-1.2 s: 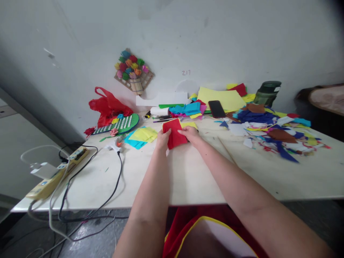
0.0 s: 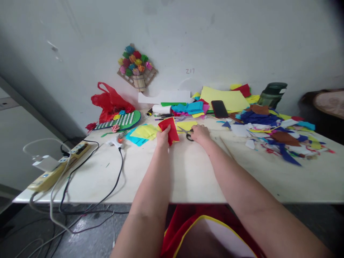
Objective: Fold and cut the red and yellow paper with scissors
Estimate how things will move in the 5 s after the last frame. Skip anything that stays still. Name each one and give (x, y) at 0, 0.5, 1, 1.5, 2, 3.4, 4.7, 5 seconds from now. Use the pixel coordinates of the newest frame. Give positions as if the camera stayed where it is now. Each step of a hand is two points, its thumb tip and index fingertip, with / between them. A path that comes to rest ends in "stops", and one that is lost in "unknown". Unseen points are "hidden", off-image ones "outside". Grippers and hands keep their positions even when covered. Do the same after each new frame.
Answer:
black-handled scissors: (189, 134) (187, 135) (187, 134) (188, 128) (180, 131) stops
right hand: (206, 135)/(205, 133) (208, 136)/(205, 133) (203, 140)/(203, 135) (202, 132)/(202, 130) (189, 133)/(191, 136) (186, 136)/(190, 139) (187, 135)/(191, 138) (187, 136)/(189, 136)

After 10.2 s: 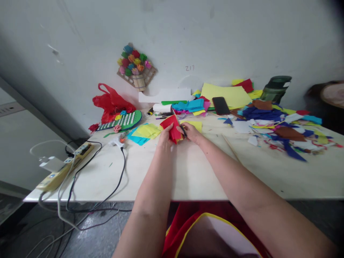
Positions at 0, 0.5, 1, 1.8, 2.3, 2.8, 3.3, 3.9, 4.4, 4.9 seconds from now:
black-handled scissors: (181, 128) (181, 128) (181, 128) (182, 127) (181, 127) (204, 119) (205, 126) (208, 127) stops
right hand: (190, 130)/(192, 131) (190, 130)/(192, 131) (190, 130)/(192, 130) (191, 128)/(193, 130) (191, 130)/(193, 129) (212, 121)/(215, 123) (218, 130)/(224, 127) (208, 125)/(209, 122) (197, 137)/(192, 123) (198, 133)/(193, 121)

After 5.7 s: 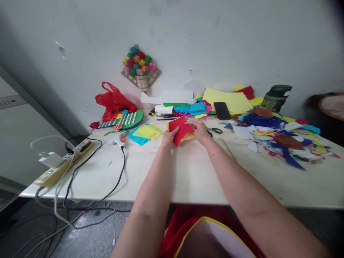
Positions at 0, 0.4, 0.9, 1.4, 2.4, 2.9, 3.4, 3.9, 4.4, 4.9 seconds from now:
red paper square: (181, 129) (184, 126) (192, 120) (189, 120) (190, 121) (217, 107) (215, 115) (213, 122) stops
small yellow paper piece: (187, 137) (188, 135) (187, 129) (187, 129) (151, 128) stops
left hand: (193, 129)/(192, 130) (196, 127)/(196, 129) (203, 136)/(193, 121) (196, 131)/(195, 127) (171, 135)/(159, 128) (197, 134)/(196, 132) (201, 140)/(201, 140) (192, 139)/(193, 134) (197, 138)/(193, 135) (195, 134)/(193, 133)
right hand: (201, 130)/(197, 125) (203, 129)/(200, 127) (209, 124)/(207, 124) (205, 124)/(205, 126) (208, 128)/(207, 121) (223, 122)/(230, 116) unknown

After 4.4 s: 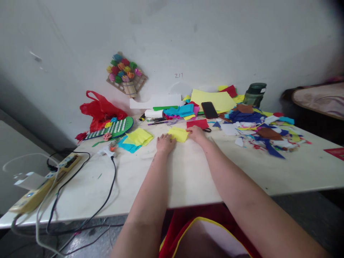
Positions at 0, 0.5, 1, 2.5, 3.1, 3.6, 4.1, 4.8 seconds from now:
long yellow paper strip: (178, 134) (176, 132) (173, 134) (167, 131) (167, 131) (174, 131) (175, 133) (175, 138)
left hand: (188, 141)/(185, 138) (186, 137)/(184, 136) (179, 136)/(181, 136) (171, 131)/(176, 127) (168, 131)/(173, 125) (167, 134)/(168, 132) unknown
right hand: (203, 135)/(199, 132) (196, 130)/(194, 128) (183, 144)/(177, 144) (192, 129)/(192, 130) (188, 133)/(188, 129) (204, 126)/(204, 126) (207, 125)/(206, 128) (212, 129)/(211, 125)

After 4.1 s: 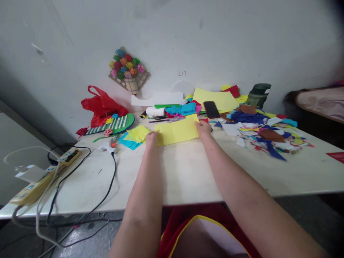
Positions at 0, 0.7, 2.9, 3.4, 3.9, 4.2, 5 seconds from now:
red paper square: (203, 121) (196, 124) (170, 139) (170, 137) (167, 137) (168, 137) (171, 138)
long yellow paper strip: (176, 131) (176, 136) (197, 136) stops
right hand: (208, 124)/(207, 127) (213, 128)/(212, 124) (191, 134)/(192, 131) (193, 137)/(191, 132) (190, 138)/(187, 135) (190, 139)/(187, 136) (187, 140)/(188, 135)

